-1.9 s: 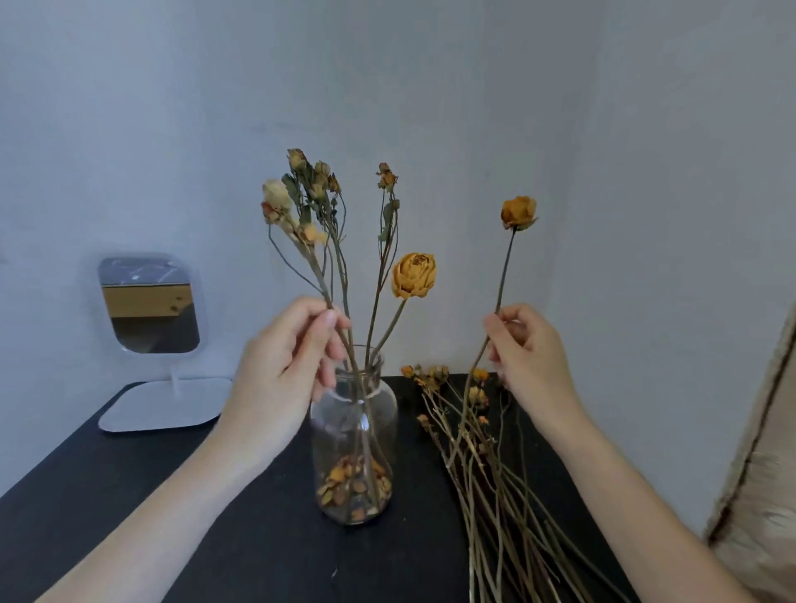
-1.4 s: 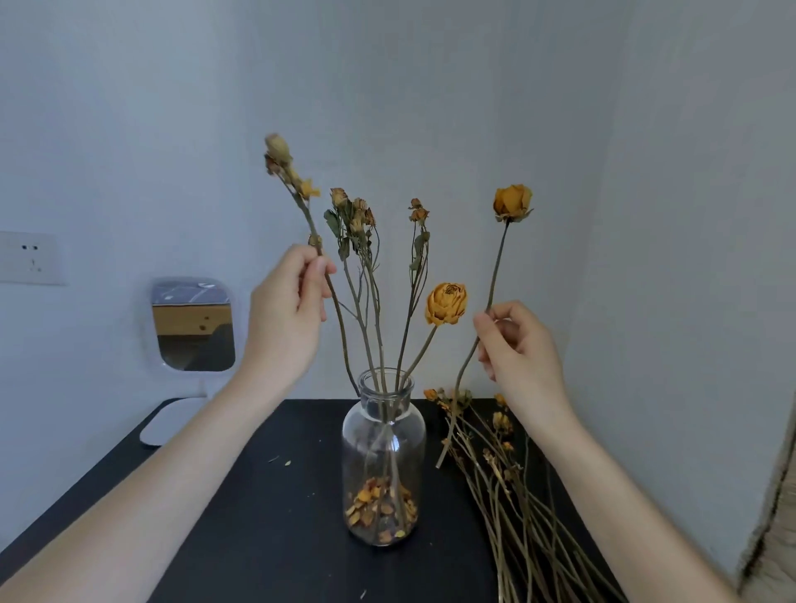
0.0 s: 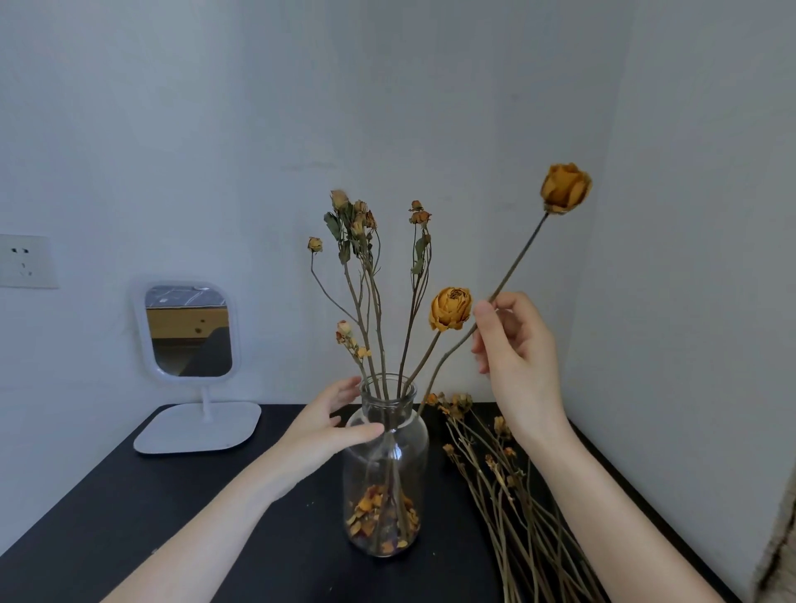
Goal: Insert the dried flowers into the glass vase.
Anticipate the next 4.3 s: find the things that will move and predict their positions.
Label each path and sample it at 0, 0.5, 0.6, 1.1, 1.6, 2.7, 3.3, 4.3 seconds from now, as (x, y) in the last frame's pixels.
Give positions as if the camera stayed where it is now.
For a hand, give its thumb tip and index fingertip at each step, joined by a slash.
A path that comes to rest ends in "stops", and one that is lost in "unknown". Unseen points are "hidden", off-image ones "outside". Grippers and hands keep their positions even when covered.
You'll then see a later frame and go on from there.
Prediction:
short-stemmed dried orange rose: (485, 311) (483, 300) (465, 318) (417, 373) (407, 394) (404, 409) stops
long thin dark stem with small bloom: hidden hidden hidden hidden hidden (533, 508) (529, 469) (541, 459)
clear glass vase: (386, 470) (390, 465) (390, 463) (389, 461) (390, 461) (399, 457) stops
left hand: (386, 423)/(370, 376) (413, 418)/(390, 382) (414, 418)/(392, 384) (412, 418)/(395, 383) (415, 419)/(399, 382) (490, 503)/(483, 522) (490, 511)/(489, 526) (495, 473)/(495, 495)
right hand: (477, 303)/(472, 317) (475, 298)/(466, 312) (457, 311)/(451, 323) (402, 363)/(398, 369) (394, 383)/(398, 379) (516, 506)/(525, 510) (535, 482)/(531, 498) (548, 473)/(542, 490)

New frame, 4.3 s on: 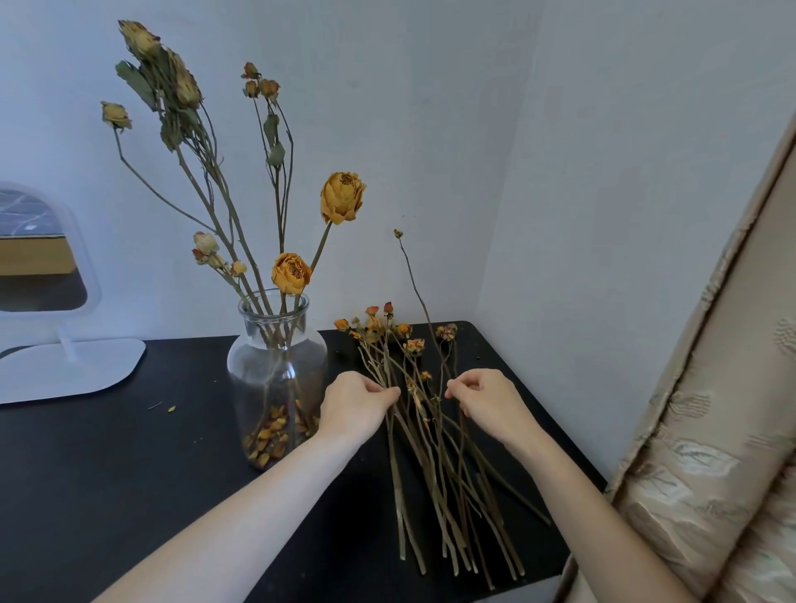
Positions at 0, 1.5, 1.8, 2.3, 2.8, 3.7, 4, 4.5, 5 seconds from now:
dried stem with dark red bud: (391, 404) (397, 390) (398, 389) (379, 395) (380, 391) (327, 406) (278, 370) (30, 25) (216, 203)
long thin dark stem with small bloom: (442, 367) (406, 353) (407, 347) (427, 331) (433, 378) (433, 228) (441, 209) (417, 180) (417, 193)
left hand: (396, 384)/(393, 405) (406, 374)/(412, 387) (405, 371)/(411, 386) (386, 378)/(384, 393) (382, 374)/(382, 390) (332, 383)/(344, 413) (291, 337)/(303, 371) (40, 22)/(108, 66) (216, 202)/(235, 210)
right hand: (447, 380)/(440, 396) (408, 385)/(405, 398) (405, 385)/(399, 398) (425, 375)/(418, 387) (433, 404)/(435, 412) (407, 280)/(389, 297) (407, 269)/(389, 288) (383, 249)/(363, 266) (385, 258)/(368, 277)

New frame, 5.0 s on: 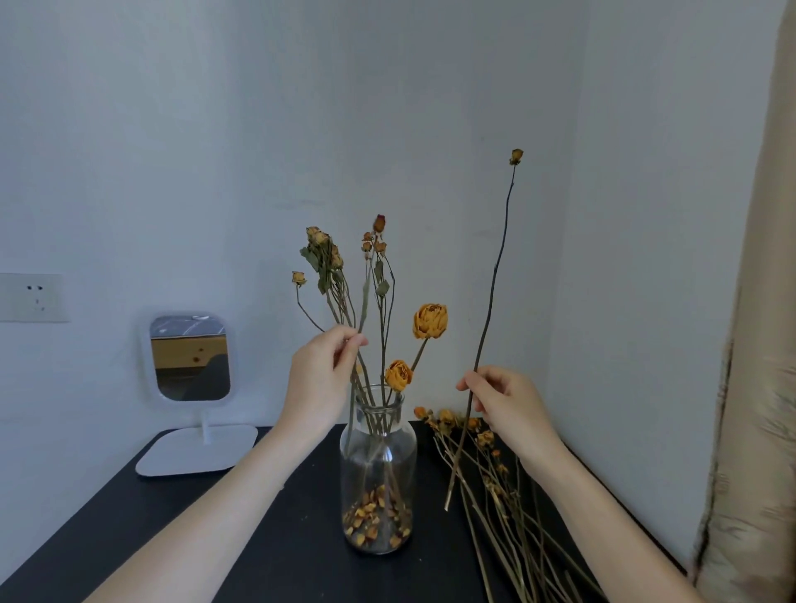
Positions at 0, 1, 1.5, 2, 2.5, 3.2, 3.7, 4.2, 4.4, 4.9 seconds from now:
dried stem with dark red bud: (359, 338) (373, 375) (401, 390) stops
long thin dark stem with small bloom: (488, 323) (480, 331) (498, 280) (525, 243) (485, 256) (430, 342) (424, 354) stops
long-stemmed large dried yellow rose: (465, 510) (465, 510) (465, 510) (465, 510) (465, 510) (465, 510) (465, 510) (465, 510) (465, 510) (492, 505)
left hand: (356, 336)/(366, 340) (372, 369)/(373, 367) (391, 439)/(363, 387) (414, 431)/(391, 406) (424, 428)/(393, 400) (422, 424)/(394, 404) (401, 436)/(356, 406) (483, 520)/(471, 519) (481, 515)/(465, 521) (478, 530)/(470, 550)
right hand: (467, 371)/(454, 385) (459, 381)/(446, 394) (455, 341)/(443, 357) (459, 319)/(444, 335) (429, 343)/(418, 354) (415, 345)/(407, 356) (437, 359)/(438, 351) (531, 487)/(530, 489) (515, 502)/(516, 500) (480, 521)/(488, 529)

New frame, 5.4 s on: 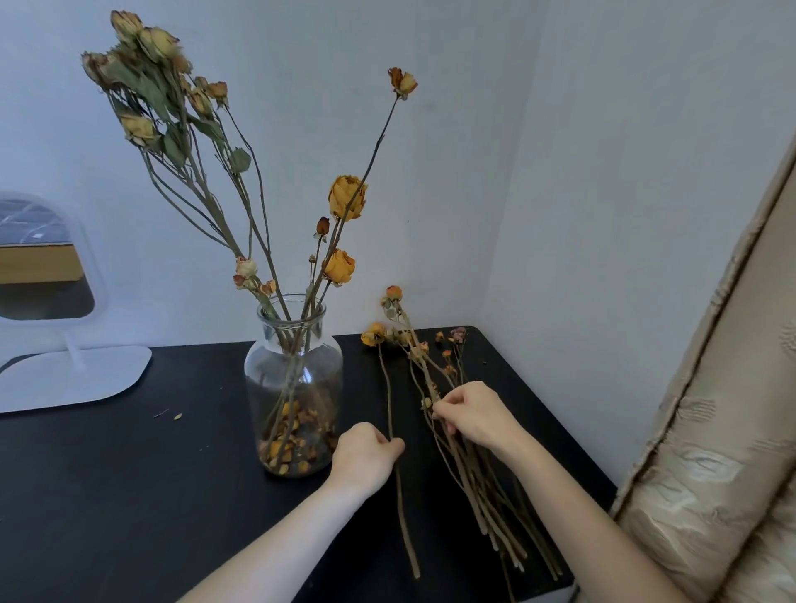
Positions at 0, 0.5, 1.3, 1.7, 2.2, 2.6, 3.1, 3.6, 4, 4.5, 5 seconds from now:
long-stemmed large dried yellow rose: (392, 441) (379, 447) (359, 424) (353, 424) (354, 422) (367, 427) hidden outside outside (192, 180) (206, 242)
thick leafy stem with pale yellow blooms: (439, 410) (449, 411) (450, 383) (458, 381) (461, 375) (472, 315) (449, 272) (424, 260) (426, 270) (420, 281) (415, 284)
left hand: (398, 436)/(390, 460) (386, 434)/(382, 446) (367, 407)/(369, 426) (358, 410)/(361, 428) (360, 410)/(364, 426) (379, 412)/(380, 429) (321, 337)/(331, 348) (187, 109)/(203, 134) (225, 164)/(242, 185) (280, 241)/(279, 250) (285, 246)/(289, 252)
right hand: (434, 402)/(434, 423) (432, 403)/(438, 425) (448, 378)/(440, 393) (457, 385)/(450, 395) (456, 370)/(456, 385) (464, 326)/(449, 343) (435, 302)/(418, 318) (407, 291)/(390, 307) (410, 301)/(392, 317) (403, 308)/(388, 324) (399, 312)/(384, 325)

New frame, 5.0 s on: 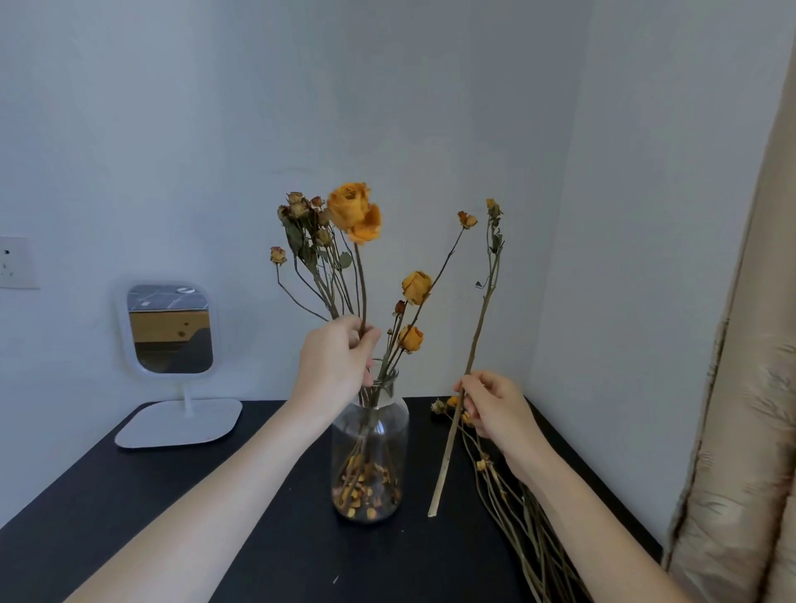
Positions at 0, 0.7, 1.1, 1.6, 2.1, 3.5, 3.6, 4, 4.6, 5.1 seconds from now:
thick leafy stem with pale yellow blooms: (473, 354) (492, 343) (534, 263) (496, 235) (431, 302) (373, 325) stops
left hand: (378, 324)/(380, 328) (381, 407)/(330, 375) (394, 399)/(370, 373) (394, 402)/(368, 376) (389, 402)/(369, 372) (416, 463)/(403, 450) (459, 485)/(450, 477) (483, 484)/(471, 488) (479, 488)/(472, 493) (480, 488)/(469, 497)
right hand: (460, 377)/(447, 387) (473, 371)/(460, 380) (478, 318)/(462, 325) (428, 315)/(415, 323) (386, 339)/(386, 339) (451, 370)/(452, 369) (481, 391)/(481, 393) (536, 474)/(539, 476) (489, 501)/(500, 506) (498, 485)/(506, 493)

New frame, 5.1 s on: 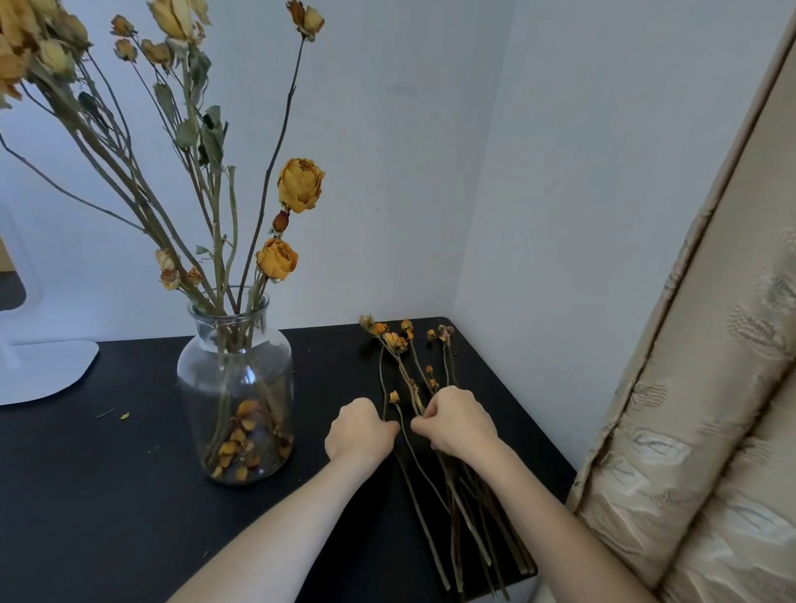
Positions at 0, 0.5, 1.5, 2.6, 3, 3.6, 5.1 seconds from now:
long-stemmed dried orange rose: (393, 441) (379, 440) (336, 423) (125, 113) outside (164, 95) (234, 206)
dried stem with small brownish bloom: (424, 416) (435, 402) (451, 387) (390, 365) (366, 364) (379, 365) (380, 362)
left hand: (393, 421)/(380, 431) (381, 421)/(372, 430) (336, 400)/(334, 417) (122, 334)/(167, 330) (1, 94)/(25, 113) (153, 195)/(159, 191) (234, 330)/(177, 318)
right hand: (411, 417)/(420, 424) (426, 399)/(433, 416) (447, 387)/(448, 396) (383, 343)/(385, 361) (361, 343)/(362, 357) (372, 347)/(371, 364) (374, 341)/(368, 355)

